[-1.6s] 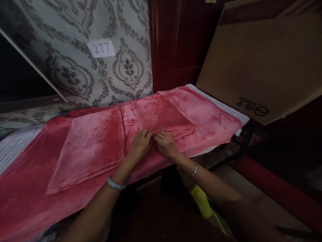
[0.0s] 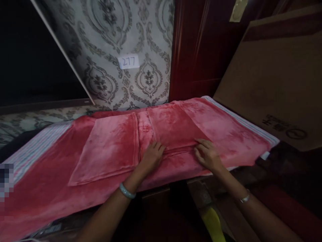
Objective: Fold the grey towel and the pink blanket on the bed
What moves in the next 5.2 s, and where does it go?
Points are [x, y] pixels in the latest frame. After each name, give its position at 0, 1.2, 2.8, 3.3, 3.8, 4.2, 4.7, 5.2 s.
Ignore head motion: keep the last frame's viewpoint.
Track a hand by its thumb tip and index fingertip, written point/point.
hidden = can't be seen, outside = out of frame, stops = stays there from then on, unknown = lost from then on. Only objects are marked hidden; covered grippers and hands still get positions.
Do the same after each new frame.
left hand: [161, 152]/[165, 149] [147, 144]/[150, 136] [149, 112]/[150, 111] [154, 110]/[150, 105] [164, 119]/[160, 114] [165, 131]/[165, 125] [141, 163]/[137, 148] [138, 166]/[141, 153]
right hand: [195, 148]/[192, 148] [165, 153]/[159, 143] [168, 154]/[158, 145] [164, 154]/[158, 146] [164, 153]/[159, 143] [164, 156]/[159, 147] [157, 158]/[155, 148] [161, 156]/[155, 145]

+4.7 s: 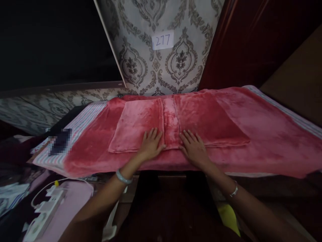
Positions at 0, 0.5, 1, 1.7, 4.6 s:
folded pink fleece blanket: [171, 122] [170, 122] [169, 120] [169, 120] [146, 125]
left hand: [164, 145]/[161, 131] [161, 147]/[164, 136] [163, 141]/[165, 136] [165, 141]/[165, 131] [128, 116]/[127, 106]
right hand: [180, 144]/[179, 134] [184, 142]/[180, 132] [186, 141]/[177, 134] [179, 141]/[176, 132] [163, 121]/[166, 112]

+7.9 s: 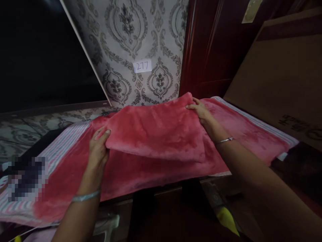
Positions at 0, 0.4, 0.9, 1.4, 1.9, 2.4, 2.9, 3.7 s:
folded pink fleece blanket: [153, 130] [154, 139] stops
right hand: [186, 108]/[186, 99] [177, 117]/[176, 119] [187, 136]/[186, 131] [196, 146]/[194, 146] [194, 144]/[195, 142] [194, 155]/[194, 147] [192, 154]/[192, 146] [197, 146]/[196, 150]

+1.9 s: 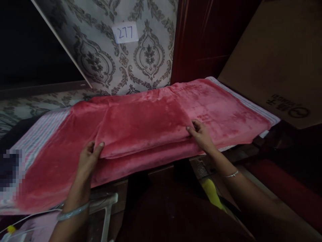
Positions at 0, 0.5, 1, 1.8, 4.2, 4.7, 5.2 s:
left hand: [106, 142]/[104, 143] [109, 152]/[106, 148] [111, 153]/[106, 153] [106, 147]/[103, 153] [112, 127]/[110, 129] [112, 119]/[111, 121] [112, 114]/[111, 115]
right hand: [185, 128]/[185, 126] [184, 138]/[185, 131] [182, 138]/[182, 130] [187, 130]/[187, 134] [178, 119]/[179, 110] [176, 115]/[176, 105] [173, 109]/[173, 102]

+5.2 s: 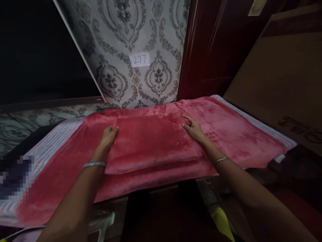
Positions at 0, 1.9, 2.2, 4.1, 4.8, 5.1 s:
left hand: [121, 127]/[120, 127] [124, 121]/[122, 122] [123, 121]/[121, 122] [118, 135]/[115, 133] [117, 151]/[112, 147] [132, 146]/[130, 137]
right hand: [180, 125]/[180, 117] [173, 117]/[174, 116] [174, 119]/[174, 118] [182, 128]/[184, 122] [188, 142]/[188, 136] [180, 139]/[178, 129]

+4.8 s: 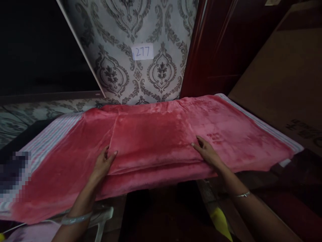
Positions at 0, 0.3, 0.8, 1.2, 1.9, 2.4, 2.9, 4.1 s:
left hand: [117, 150]/[112, 145] [133, 145]/[130, 135] [151, 153]/[153, 142] [151, 152]/[153, 141] [173, 150]/[171, 139] [171, 151]/[171, 141] [172, 153]/[170, 142] [118, 156]/[118, 147]
right hand: [191, 143]/[190, 136] [184, 140]/[182, 129] [169, 149]/[165, 140] [169, 148]/[165, 140] [180, 144]/[177, 134] [180, 145]/[177, 135] [180, 144]/[177, 135] [130, 164]/[127, 151]

